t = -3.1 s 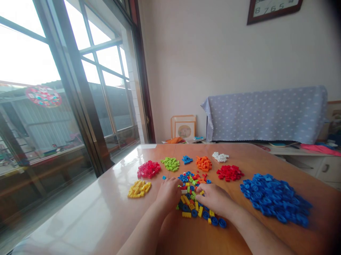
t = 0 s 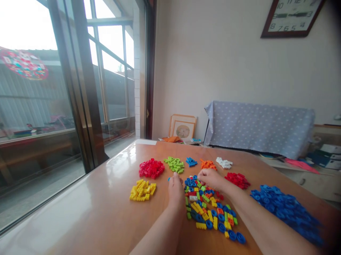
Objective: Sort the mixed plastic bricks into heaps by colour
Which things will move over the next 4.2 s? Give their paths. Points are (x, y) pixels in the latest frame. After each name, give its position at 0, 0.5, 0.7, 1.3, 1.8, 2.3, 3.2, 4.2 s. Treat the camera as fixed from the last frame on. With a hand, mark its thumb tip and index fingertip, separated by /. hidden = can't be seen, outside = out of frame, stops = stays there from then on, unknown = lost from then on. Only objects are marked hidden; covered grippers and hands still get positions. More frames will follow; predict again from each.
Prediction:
left hand: (175, 173)/(182, 177) (178, 173)/(183, 175) (179, 173)/(184, 176) (176, 173)/(180, 176) (172, 173)/(178, 175) (173, 172)/(179, 176) (175, 173)/(182, 175) (168, 172)/(175, 174)
right hand: (201, 181)/(201, 182) (208, 196)/(207, 195) (207, 197)/(207, 196) (197, 177)/(195, 176) (184, 166)/(184, 165) (192, 171)/(190, 169) (200, 198)/(199, 193) (186, 168)/(186, 167)

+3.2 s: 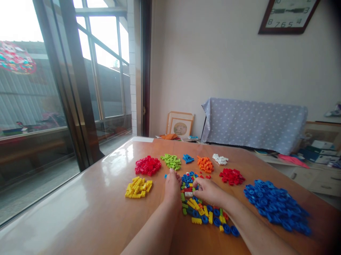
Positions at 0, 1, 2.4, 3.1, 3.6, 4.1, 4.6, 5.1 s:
left hand: (171, 170)/(178, 172) (164, 170)/(171, 171) (160, 170)/(168, 171) (161, 170)/(168, 172) (161, 169)/(169, 172) (169, 168)/(175, 171) (181, 190)/(179, 190) (183, 196)/(184, 193)
right hand: (196, 194)/(195, 190) (182, 165)/(183, 165) (178, 167)/(179, 166) (174, 171)/(177, 169) (187, 163)/(189, 160) (218, 189)/(215, 187) (221, 191)/(220, 195) (221, 190)/(220, 195)

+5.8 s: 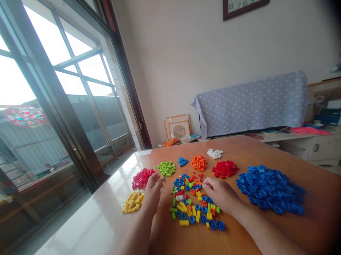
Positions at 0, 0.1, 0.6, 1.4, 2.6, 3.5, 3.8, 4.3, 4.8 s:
left hand: (163, 180)/(160, 175) (160, 181)/(157, 175) (156, 185)/(157, 178) (165, 179)/(165, 176) (145, 180)/(144, 176) (147, 198)/(151, 197) (157, 191)/(160, 189) (161, 185)/(162, 186) (181, 186)/(185, 179)
right hand: (206, 185)/(207, 191) (206, 184)/(207, 190) (207, 185)/(207, 190) (207, 182)/(208, 188) (207, 184)/(207, 190) (206, 186)/(207, 192) (206, 185)/(207, 192) (207, 183)/(207, 189) (212, 180)/(213, 186)

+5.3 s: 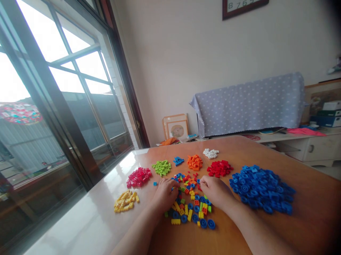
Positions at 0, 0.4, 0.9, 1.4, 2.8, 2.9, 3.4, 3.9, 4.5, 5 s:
left hand: (177, 188)/(181, 188) (180, 186)/(182, 186) (176, 192)/(180, 187) (170, 181)/(171, 178) (160, 167)/(158, 164) (160, 167)/(158, 165) (185, 182)/(183, 176) (194, 187)/(196, 180) (179, 186)/(185, 184) (179, 178)/(179, 179)

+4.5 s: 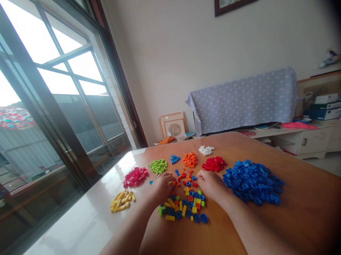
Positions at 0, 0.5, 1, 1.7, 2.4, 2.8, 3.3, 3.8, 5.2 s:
heap of mixed bricks: (184, 199) (184, 199) (184, 199) (184, 199) (184, 199) (184, 199) (184, 199) (184, 199) (174, 198)
left hand: (173, 183)/(179, 181) (172, 176)/(173, 177) (171, 178)/(173, 178) (169, 183)/(170, 185) (164, 182)/(166, 184) (160, 184)/(165, 182) (163, 181)/(165, 180) (165, 180)/(166, 180) (159, 179)/(163, 179)
right hand: (201, 179)/(199, 182) (202, 183)/(199, 186) (200, 186)/(199, 187) (212, 169)/(211, 167) (210, 165)/(209, 160) (197, 173)/(195, 171) (193, 179)/(194, 178) (221, 165)/(223, 168) (174, 215)/(175, 185)

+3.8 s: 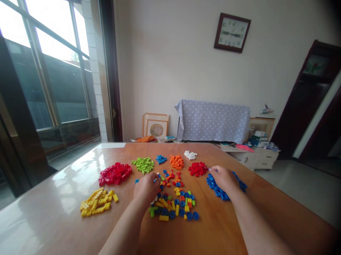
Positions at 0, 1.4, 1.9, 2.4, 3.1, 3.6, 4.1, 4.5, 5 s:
heap of mixed bricks: (174, 198) (167, 198) (160, 194) (160, 190) (165, 196) (164, 198) (167, 197) stops
long yellow brick: (164, 218) (166, 221) (172, 221) (175, 216) (178, 211) stops
left hand: (159, 179)/(158, 180) (153, 178)/(155, 178) (145, 168)/(147, 175) (137, 166)/(143, 171) (117, 171)/(128, 170) (124, 170)/(134, 170) (138, 168)/(145, 173) (128, 170)/(136, 171) unknown
right hand: (211, 169)/(211, 172) (170, 215)/(169, 185) (159, 209)/(157, 188) (159, 205)/(156, 192) (143, 187)/(142, 180) (148, 186)/(147, 186) (163, 173)/(160, 172) (159, 174)/(157, 170) (165, 173)/(161, 174)

